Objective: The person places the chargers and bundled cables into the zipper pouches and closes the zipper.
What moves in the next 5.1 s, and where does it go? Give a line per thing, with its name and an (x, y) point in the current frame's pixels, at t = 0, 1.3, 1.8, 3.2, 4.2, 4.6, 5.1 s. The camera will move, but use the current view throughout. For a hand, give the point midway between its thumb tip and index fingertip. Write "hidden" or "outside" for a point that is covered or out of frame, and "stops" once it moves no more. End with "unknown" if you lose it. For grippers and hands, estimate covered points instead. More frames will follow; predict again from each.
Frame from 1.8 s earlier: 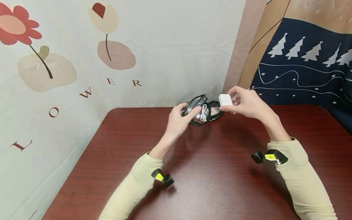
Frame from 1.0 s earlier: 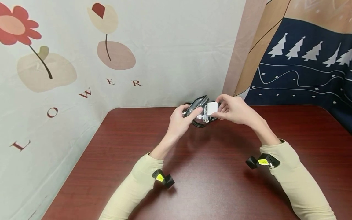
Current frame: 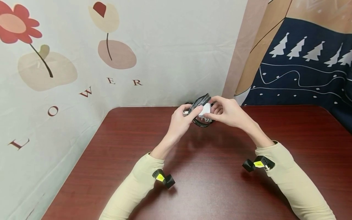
white charger block: (206, 110) (203, 110) (202, 110) (198, 110) (201, 111) (202, 114) (201, 117)
clear zipper pouch with black trim: (200, 111) (201, 110) (201, 110) (199, 111) (202, 113) (204, 116) (203, 119)
left hand: (194, 107) (192, 105) (193, 106) (196, 113) (194, 110) (199, 117) (200, 120)
right hand: (202, 111) (200, 110) (199, 110) (204, 99) (204, 102) (203, 103) (201, 105)

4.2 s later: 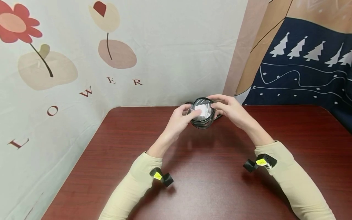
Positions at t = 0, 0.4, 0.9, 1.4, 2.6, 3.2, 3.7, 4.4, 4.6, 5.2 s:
white charger block: (201, 111) (202, 114) (201, 117) (200, 117) (190, 106) (187, 101) (188, 101) (191, 103) stops
clear zipper pouch with black trim: (202, 112) (204, 116) (204, 119) (203, 118) (193, 106) (189, 101) (189, 101) (192, 101) stops
left hand: (194, 109) (199, 116) (200, 120) (200, 119) (189, 105) (185, 100) (185, 100) (189, 101) stops
right hand: (205, 102) (204, 103) (201, 104) (200, 104) (199, 105) (195, 114) (192, 119) (190, 118) (190, 119) (193, 117)

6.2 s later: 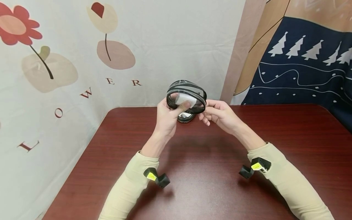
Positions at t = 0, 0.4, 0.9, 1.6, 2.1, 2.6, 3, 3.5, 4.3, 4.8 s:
white charger block: (186, 100) (184, 99) (185, 100) (189, 103) (191, 106) (194, 114) (197, 117) (197, 120) (198, 110) (193, 109)
clear zipper pouch with black trim: (186, 98) (184, 95) (186, 96) (190, 101) (193, 104) (197, 111) (199, 116) (199, 118) (201, 108) (199, 106)
left hand: (183, 97) (179, 97) (181, 99) (186, 102) (191, 105) (195, 111) (196, 116) (196, 120) (196, 108) (192, 104)
right hand: (197, 111) (202, 106) (206, 104) (208, 102) (209, 103) (208, 103) (207, 105) (206, 108) (216, 97) (215, 98)

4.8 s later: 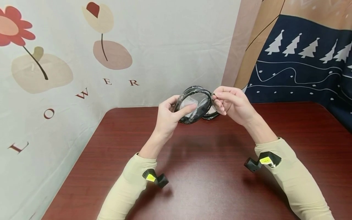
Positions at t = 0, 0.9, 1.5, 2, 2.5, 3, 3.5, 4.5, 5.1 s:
clear zipper pouch with black trim: (195, 105) (196, 109) (195, 112) (195, 115) (196, 117) (196, 114) (196, 112) (196, 104) (189, 101)
left hand: (188, 103) (190, 109) (192, 112) (192, 116) (192, 117) (192, 113) (192, 112) (182, 104) (173, 102)
right hand: (211, 97) (213, 100) (210, 106) (206, 110) (204, 112) (204, 104) (203, 105) (204, 97) (198, 94)

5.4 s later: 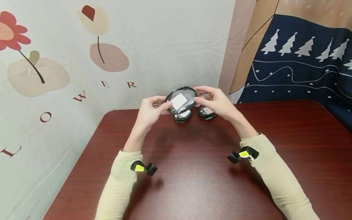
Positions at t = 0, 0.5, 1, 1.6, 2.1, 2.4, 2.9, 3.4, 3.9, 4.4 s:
white charger block: (179, 101) (171, 100) (166, 101) (160, 102) (158, 106) (158, 109) (156, 113) stops
clear zipper pouch with black trim: (181, 100) (173, 100) (167, 100) (160, 101) (158, 105) (158, 108) (157, 112) stops
left hand: (167, 102) (160, 101) (154, 102) (147, 103) (145, 106) (146, 108) (145, 112) (144, 113) stops
right hand: (189, 94) (180, 94) (174, 95) (166, 98) (161, 106) (161, 110) (162, 114) (160, 117) (161, 117) (163, 116)

